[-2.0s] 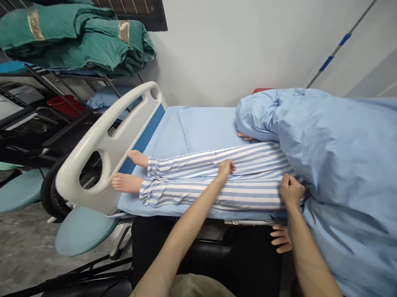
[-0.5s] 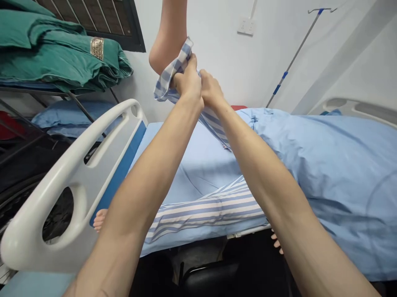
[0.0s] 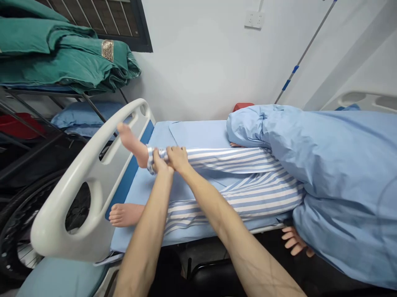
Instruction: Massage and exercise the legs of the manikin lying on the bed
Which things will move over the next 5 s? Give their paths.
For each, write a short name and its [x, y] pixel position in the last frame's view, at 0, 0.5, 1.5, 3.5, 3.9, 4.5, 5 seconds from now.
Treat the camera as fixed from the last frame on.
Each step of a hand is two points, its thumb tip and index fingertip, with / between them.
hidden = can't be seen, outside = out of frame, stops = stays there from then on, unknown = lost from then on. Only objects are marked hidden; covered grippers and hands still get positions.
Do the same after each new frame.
manikin leg in striped pajamas: [211, 158] [207, 173] [218, 141] [217, 155] [207, 164] [215, 183] [215, 183]
manikin leg in striped pajamas: [225, 205] [225, 205] [225, 205] [225, 205] [225, 205] [223, 207] [247, 176]
right hand: [169, 157]/[169, 152] [171, 186]/[171, 178] [174, 131]/[178, 119] [170, 161]/[171, 152] [174, 179]/[173, 174] [171, 221]/[168, 208] [180, 165]/[189, 147]

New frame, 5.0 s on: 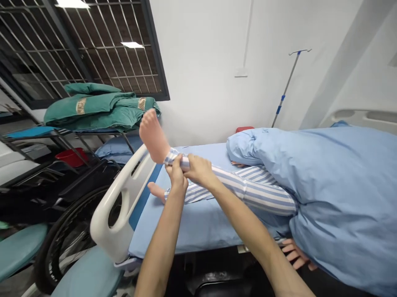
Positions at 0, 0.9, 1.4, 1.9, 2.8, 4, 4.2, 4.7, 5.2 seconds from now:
manikin leg in striped pajamas: [236, 185] [217, 210] [218, 210] [251, 180] [222, 208] [265, 178] [260, 182] [226, 215] [224, 214]
right hand: [183, 174]/[189, 163] [179, 220]/[182, 207] [179, 221]/[182, 209] [192, 165]/[199, 155] [179, 216]/[181, 203] [215, 155]/[219, 146] [207, 162]/[211, 152] [182, 221]/[184, 209] [183, 224]/[184, 214]

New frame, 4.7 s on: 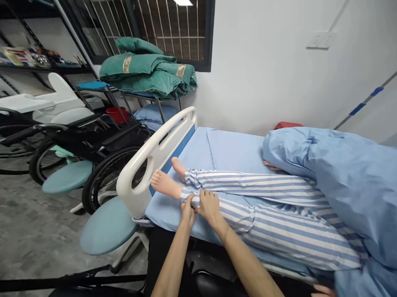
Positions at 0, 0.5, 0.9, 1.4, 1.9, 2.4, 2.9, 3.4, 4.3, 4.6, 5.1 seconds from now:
manikin leg in striped pajamas: [245, 182] [245, 182] [245, 182] [245, 182] [245, 182] [245, 182] [240, 175] [261, 156] [279, 152] [262, 167] [270, 163]
manikin leg in striped pajamas: [249, 223] [247, 220] [247, 219] [245, 219] [234, 217] stops
left hand: [194, 193]/[193, 192] [192, 197]/[193, 196] [181, 200]/[177, 204] [182, 194]/[181, 187] [196, 193]/[196, 193] [204, 180]/[206, 169] [195, 177]/[199, 171] [209, 169]/[209, 162] [221, 169]/[219, 163] [201, 159]/[203, 154] [204, 160]/[205, 153]
right hand: [197, 207]/[201, 195] [197, 209]/[200, 199] [200, 214]/[200, 198] [201, 212]/[206, 199] [193, 182]/[193, 174] [206, 185]/[204, 173] [264, 195]/[266, 195] [287, 178]/[283, 178] [301, 178]/[289, 175] unknown

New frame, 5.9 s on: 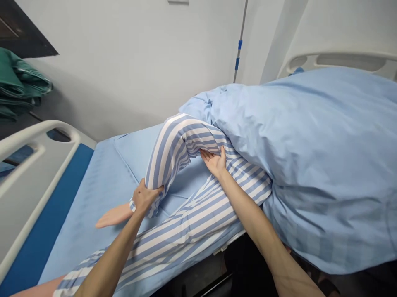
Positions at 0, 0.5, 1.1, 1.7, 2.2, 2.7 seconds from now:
manikin leg in striped pajamas: [177, 134] [156, 152] [150, 172] [164, 147] [171, 136] [155, 166]
left hand: [161, 184]/[149, 183] [108, 193]/[98, 186] [78, 205]/[71, 193] [130, 190]/[118, 185] [155, 183]/[145, 179] [100, 202]/[92, 190]
right hand: [221, 147]/[207, 148] [217, 149]/[206, 151] [208, 153]/[204, 157] [216, 149]/[208, 150] [217, 147]/[207, 148] [211, 153]/[204, 155]

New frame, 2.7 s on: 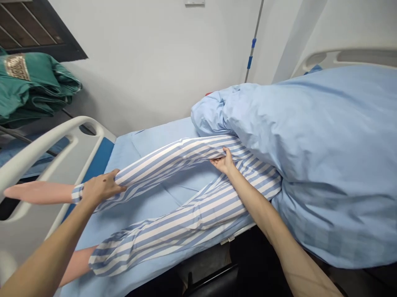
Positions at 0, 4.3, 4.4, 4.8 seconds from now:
manikin leg in striped pajamas: [174, 157] [164, 189] stops
manikin leg in striped pajamas: [192, 221] [194, 216] [195, 211] [205, 187]
left hand: [126, 185]/[120, 175] [95, 293]/[111, 252] [106, 282]/[116, 242] [156, 239]/[153, 216]

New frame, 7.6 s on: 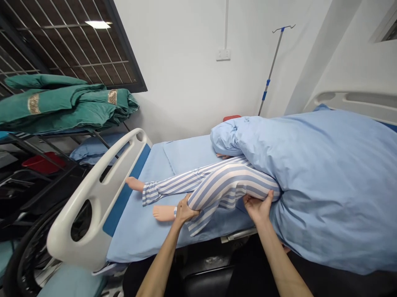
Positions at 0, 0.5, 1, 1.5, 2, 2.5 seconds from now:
manikin leg in striped pajamas: [222, 178] [226, 176] [217, 189] [202, 211] [201, 212] [191, 212]
left hand: [199, 211]/[196, 196] [200, 208]/[197, 193] [176, 212]/[176, 196] [160, 222]/[164, 210] [163, 225]/[167, 211] [164, 222]/[166, 210]

